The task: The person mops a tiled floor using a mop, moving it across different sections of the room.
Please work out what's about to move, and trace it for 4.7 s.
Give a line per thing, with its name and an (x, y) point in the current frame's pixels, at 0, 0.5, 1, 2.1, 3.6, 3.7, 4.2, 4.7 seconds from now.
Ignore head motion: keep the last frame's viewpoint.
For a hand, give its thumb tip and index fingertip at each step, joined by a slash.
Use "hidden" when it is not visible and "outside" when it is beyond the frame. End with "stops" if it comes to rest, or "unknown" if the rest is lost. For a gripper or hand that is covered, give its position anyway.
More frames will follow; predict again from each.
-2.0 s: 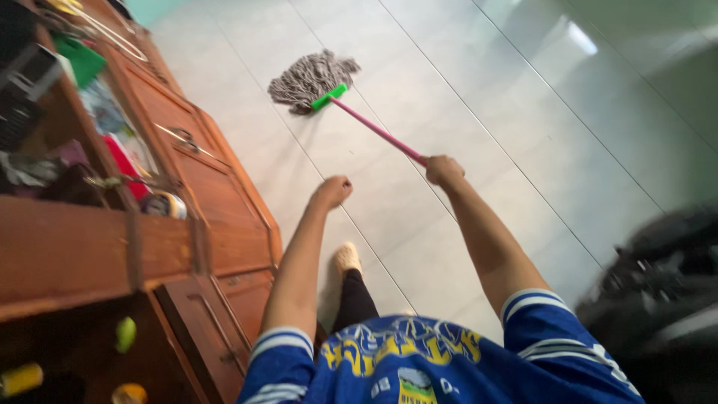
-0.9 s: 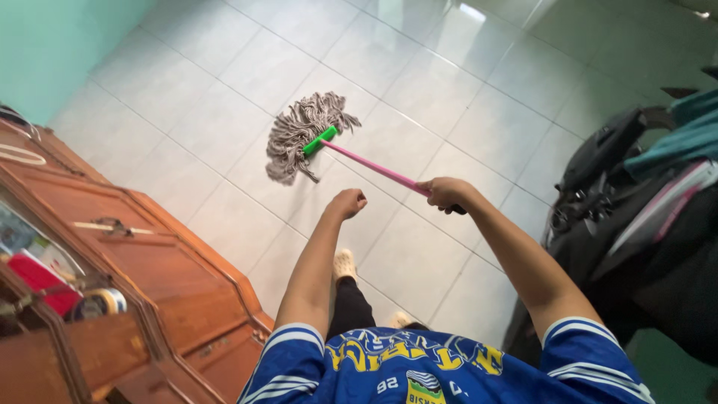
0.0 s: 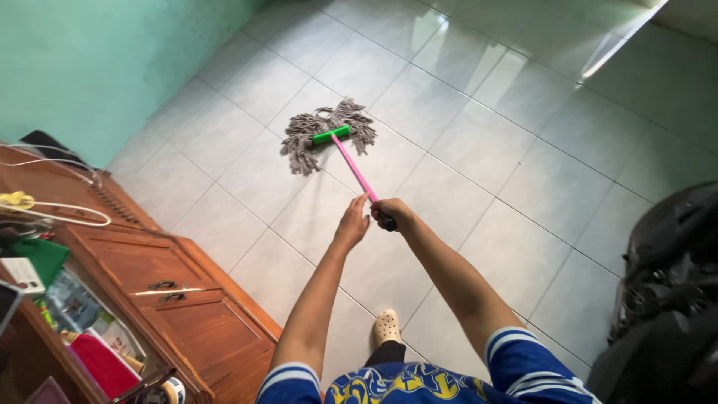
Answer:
string mop with pink handle: (335, 139) (345, 211) (365, 268) (374, 97) (399, 187) (405, 161) (446, 61) (444, 74)
left hand: (369, 217)/(367, 194) (380, 250)/(382, 246) (386, 283)/(388, 290) (382, 198)/(375, 178) (399, 246)/(396, 228) (397, 228)/(394, 212) (399, 158)/(395, 151) (407, 161)/(405, 154)
right hand: (373, 206)/(374, 211) (378, 286)/(379, 288) (380, 339)/(382, 340) (400, 145)/(405, 145) (378, 227)/(380, 228) (389, 194)/(393, 197) (458, 95)/(458, 95) (458, 122)/(458, 121)

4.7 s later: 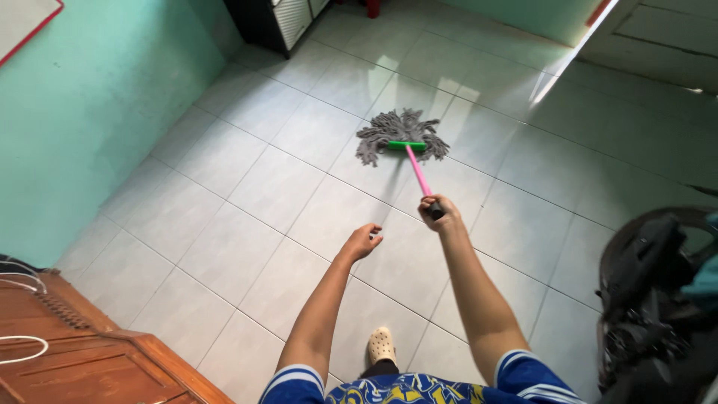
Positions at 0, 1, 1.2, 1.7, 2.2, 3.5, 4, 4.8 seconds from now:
string mop with pink handle: (409, 150) (396, 252) (399, 229) (428, 127) (433, 136) (433, 207) (467, 110) (477, 143)
left hand: (382, 237)/(380, 228) (410, 299)/(423, 287) (406, 273)/(413, 263) (389, 203)/(393, 199) (397, 212)/(401, 209) (418, 261)/(421, 257) (422, 181)/(424, 180) (431, 204)/(433, 201)
right hand: (429, 195)/(429, 195) (415, 308)/(417, 310) (419, 274)/(424, 278) (447, 154)/(446, 155) (452, 177)/(460, 183) (439, 270)/(445, 277) (479, 145)/(481, 147) (491, 188)/(493, 192)

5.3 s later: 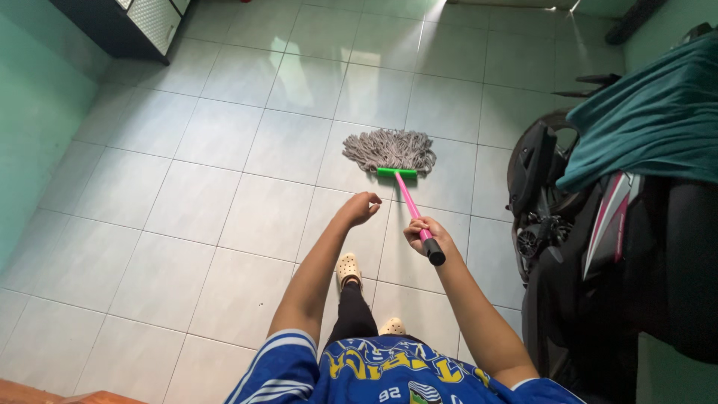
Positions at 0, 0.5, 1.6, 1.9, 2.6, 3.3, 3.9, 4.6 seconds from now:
string mop with pink handle: (398, 176) (401, 142) (428, 72) (422, 122) (418, 171) (431, 84) (417, 114) (354, 144)
left hand: (378, 207)/(379, 203) (380, 189)/(381, 187) (375, 156)/(376, 155) (390, 186)/(390, 183) (393, 207)/(392, 205) (368, 160)/(368, 160) (377, 174)/(377, 172) (364, 191)/(364, 188)
right hand: (415, 219)/(421, 221) (407, 174)/(412, 177) (431, 111)/(435, 113) (435, 165)/(437, 168) (408, 189)/(417, 191) (438, 141)/(438, 147) (453, 191)/(457, 183) (438, 203)/(435, 192)

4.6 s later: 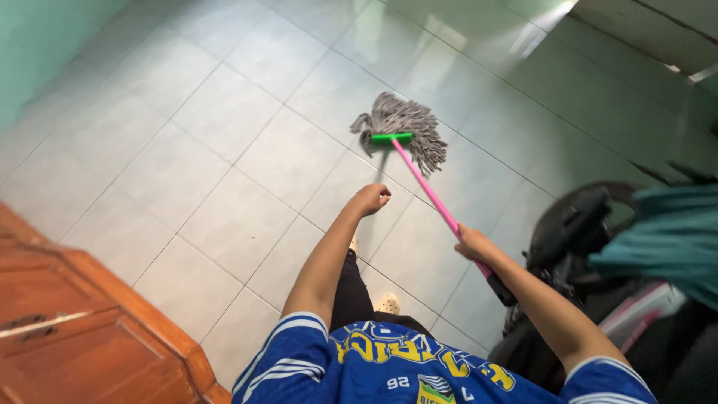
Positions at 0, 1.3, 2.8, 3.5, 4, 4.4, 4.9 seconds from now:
string mop with pink handle: (396, 144) (347, 30) (210, 77) (227, 128) (280, 186) (236, 188) (171, 180)
left hand: (386, 198)/(387, 195) (343, 144)/(343, 143) (286, 165)/(285, 164) (316, 165)/(314, 163) (347, 165)/(344, 165) (316, 180)/(312, 180) (266, 203)/(266, 203)
right hand: (457, 244)/(459, 230) (387, 104)/(390, 96) (287, 117)/(285, 111) (329, 135)/(318, 125) (382, 138)/(358, 135) (333, 152)/(317, 149) (259, 168)/(253, 163)

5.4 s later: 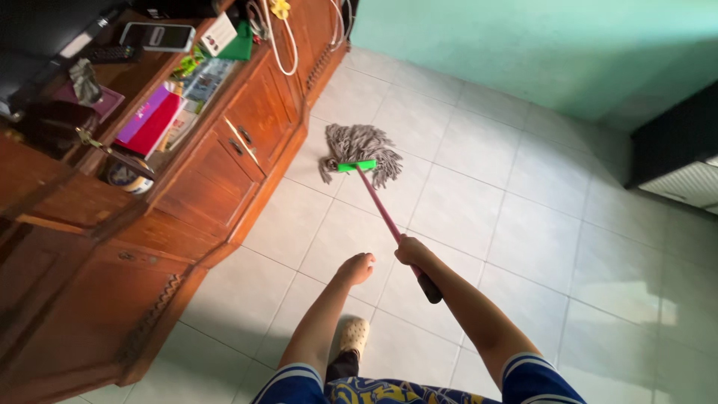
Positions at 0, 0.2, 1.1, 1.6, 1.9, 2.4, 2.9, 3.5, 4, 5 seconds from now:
string mop with pink handle: (359, 171) (365, 193) (392, 230) (400, 187) (384, 171) (392, 190) (487, 243) (614, 394) (568, 374) (355, 225)
left hand: (374, 265)/(375, 258) (393, 286)/(394, 264) (447, 275)/(446, 267) (454, 237)/(451, 229) (448, 219)/(444, 215) (449, 232)/(445, 232) (521, 321)/(517, 315) outside outside (409, 269)/(401, 260)
right hand: (400, 251)/(405, 242) (409, 275)/(414, 265) (495, 329)/(510, 308) (544, 236)/(529, 247) (552, 210)/(536, 223) (564, 249)/(545, 258) outside outside outside (483, 299)/(463, 307)

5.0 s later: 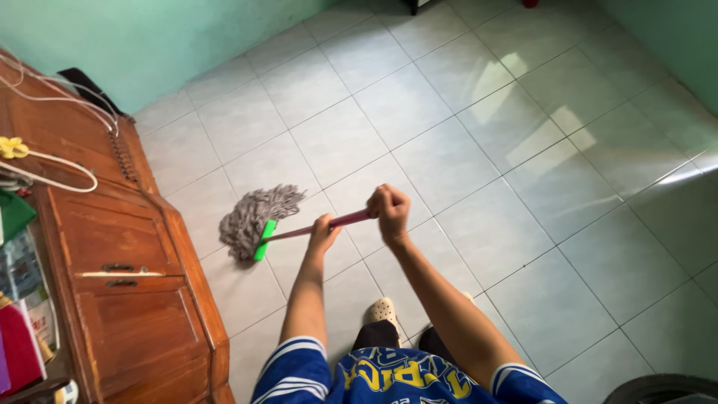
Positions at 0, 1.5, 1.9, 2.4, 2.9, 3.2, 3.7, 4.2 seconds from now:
string mop with pink handle: (269, 239) (516, 243) (538, 277) (417, 222) (283, 195) (225, 225) (236, 248) (352, 254)
left hand: (346, 221)/(336, 222) (583, 350)/(588, 337) (638, 394)/(637, 382) (521, 287)/(519, 282) (367, 225)/(362, 219) (306, 235)/(301, 233) (327, 250)/(323, 249) (440, 312)/(439, 305)
right hand: (382, 185)/(378, 203) outside outside (692, 354)/(666, 372) (412, 218)/(403, 237) (335, 219)/(328, 238) (366, 248)/(356, 267) outside

